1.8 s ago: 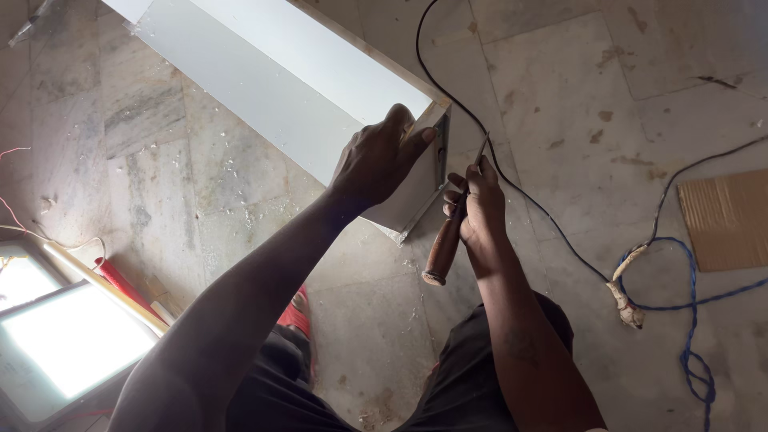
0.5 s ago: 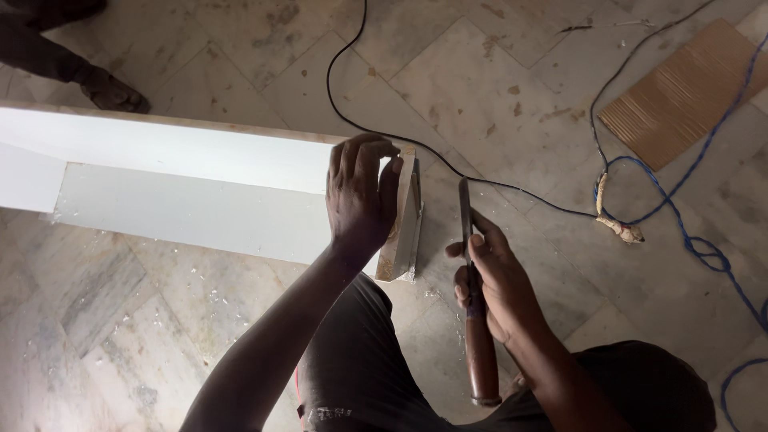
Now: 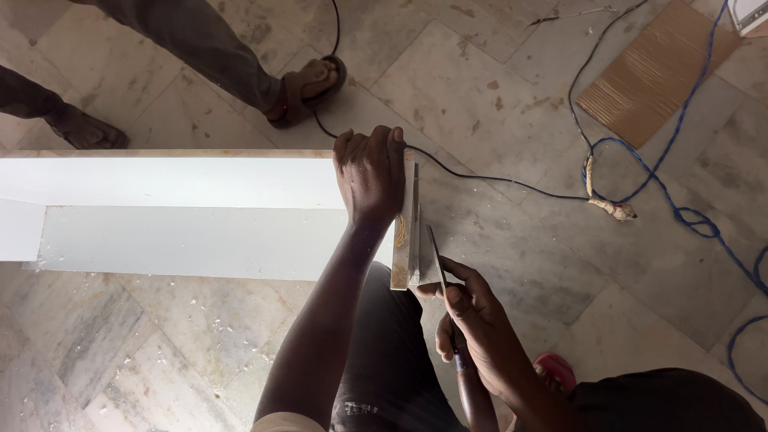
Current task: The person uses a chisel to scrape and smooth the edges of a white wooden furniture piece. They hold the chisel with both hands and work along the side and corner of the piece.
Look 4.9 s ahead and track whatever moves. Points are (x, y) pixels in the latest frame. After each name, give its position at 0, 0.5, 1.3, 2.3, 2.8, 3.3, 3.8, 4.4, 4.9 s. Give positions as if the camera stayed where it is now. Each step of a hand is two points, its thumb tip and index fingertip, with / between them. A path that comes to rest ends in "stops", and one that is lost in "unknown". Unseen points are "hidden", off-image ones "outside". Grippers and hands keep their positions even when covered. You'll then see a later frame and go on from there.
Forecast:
wooden-handled chisel: (457, 336) (429, 367) (422, 345) (429, 336) (434, 342) (436, 298) (432, 282) (432, 269) (436, 276)
right hand: (455, 289)/(436, 270) (432, 335)/(420, 296) (422, 295)/(417, 262) (428, 290)/(423, 258) (432, 284)/(425, 257) (430, 252)/(427, 225) (429, 229)/(421, 206) (428, 219)/(423, 196) (433, 226)/(427, 201)

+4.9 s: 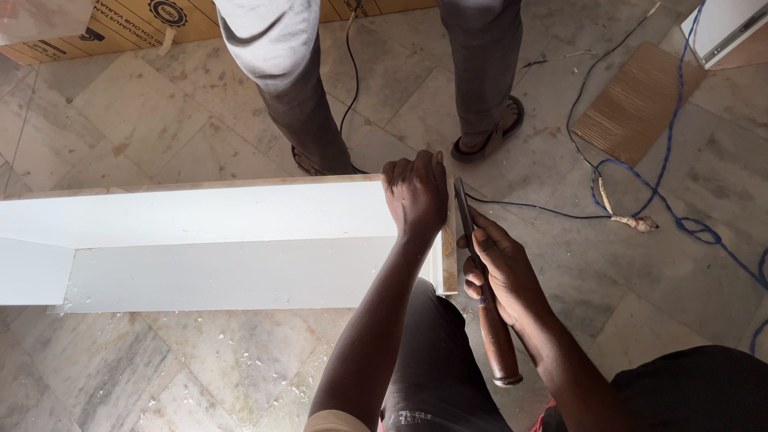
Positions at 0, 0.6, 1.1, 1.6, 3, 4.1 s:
wooden-handled chisel: (482, 282) (483, 285) (478, 278) (484, 280) (504, 358) (502, 338)
left hand: (437, 156)/(433, 171) (438, 155)/(434, 173) (438, 156)/(435, 174) (441, 154)/(436, 172) (469, 150)/(452, 163) (477, 165)/(450, 137)
right hand: (478, 234)/(465, 214) (475, 239)/(461, 217) (474, 232)/(459, 212) (478, 229)/(468, 211) (492, 333)/(473, 317) (487, 316)/(470, 310)

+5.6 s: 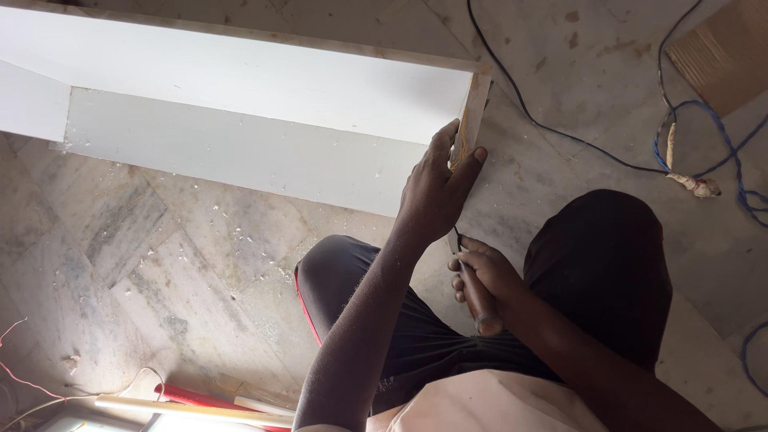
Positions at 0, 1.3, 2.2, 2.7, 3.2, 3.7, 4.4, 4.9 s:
wooden-handled chisel: (470, 280) (468, 280) (484, 297) (476, 289) (473, 285) (477, 275) stops

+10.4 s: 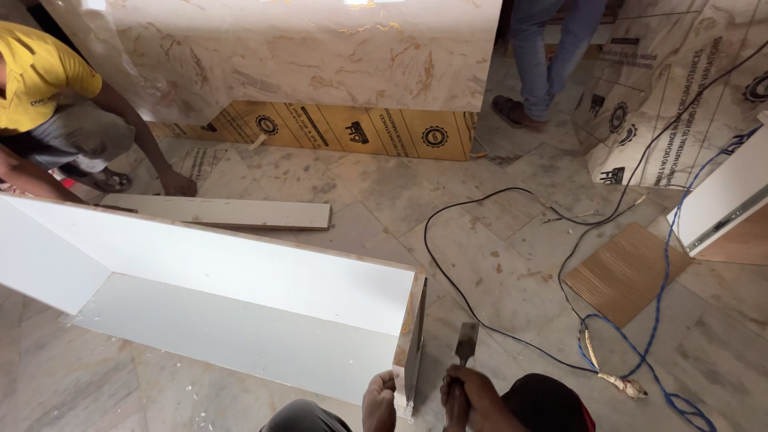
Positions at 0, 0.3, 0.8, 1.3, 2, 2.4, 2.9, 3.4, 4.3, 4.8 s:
wooden-handled chisel: (460, 378) (467, 367) (465, 373) (463, 378) (463, 363) (465, 361) (470, 357) stops
left hand: (392, 384)/(398, 364) (408, 401)/(396, 383) (412, 387)/(400, 381) (417, 429)/(403, 389) (421, 395)/(409, 386) (421, 377)/(408, 371) (420, 378)/(407, 370) (420, 379)/(406, 368) (428, 417)/(407, 374) (428, 404)/(401, 371)
right hand: (451, 366)/(452, 373) (457, 355)/(457, 361) (456, 365)/(455, 368) (456, 368)/(453, 374) (454, 354)/(453, 360) (456, 358)/(461, 366) (462, 356)/(465, 366) (464, 357)/(465, 365) (460, 349)/(457, 354) (461, 346)/(458, 349)

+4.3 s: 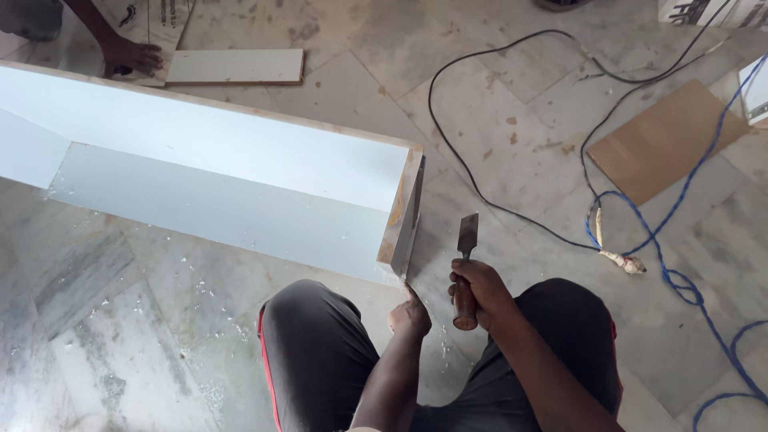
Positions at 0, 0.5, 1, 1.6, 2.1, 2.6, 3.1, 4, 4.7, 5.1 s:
wooden-handled chisel: (464, 271) (467, 268) (467, 265) (459, 274) (465, 266) (454, 278) (442, 293) (450, 305) stops
left hand: (419, 322)/(399, 282) (419, 310)/(393, 279) (437, 297)/(393, 278) (445, 288)/(458, 291) (442, 262)/(458, 256) (443, 244)/(449, 231) (428, 232)/(436, 231) (417, 231)/(429, 224) (404, 184)/(386, 145) (395, 202)/(391, 154)
right hand: (456, 265)/(453, 269) (458, 262)/(454, 264) (458, 258)/(456, 262) (451, 267)/(446, 272) (457, 266)/(450, 259) (445, 265)/(440, 285) (429, 280)/(429, 301) (449, 261)/(431, 272) (450, 255)/(438, 245) (440, 258)/(435, 245)

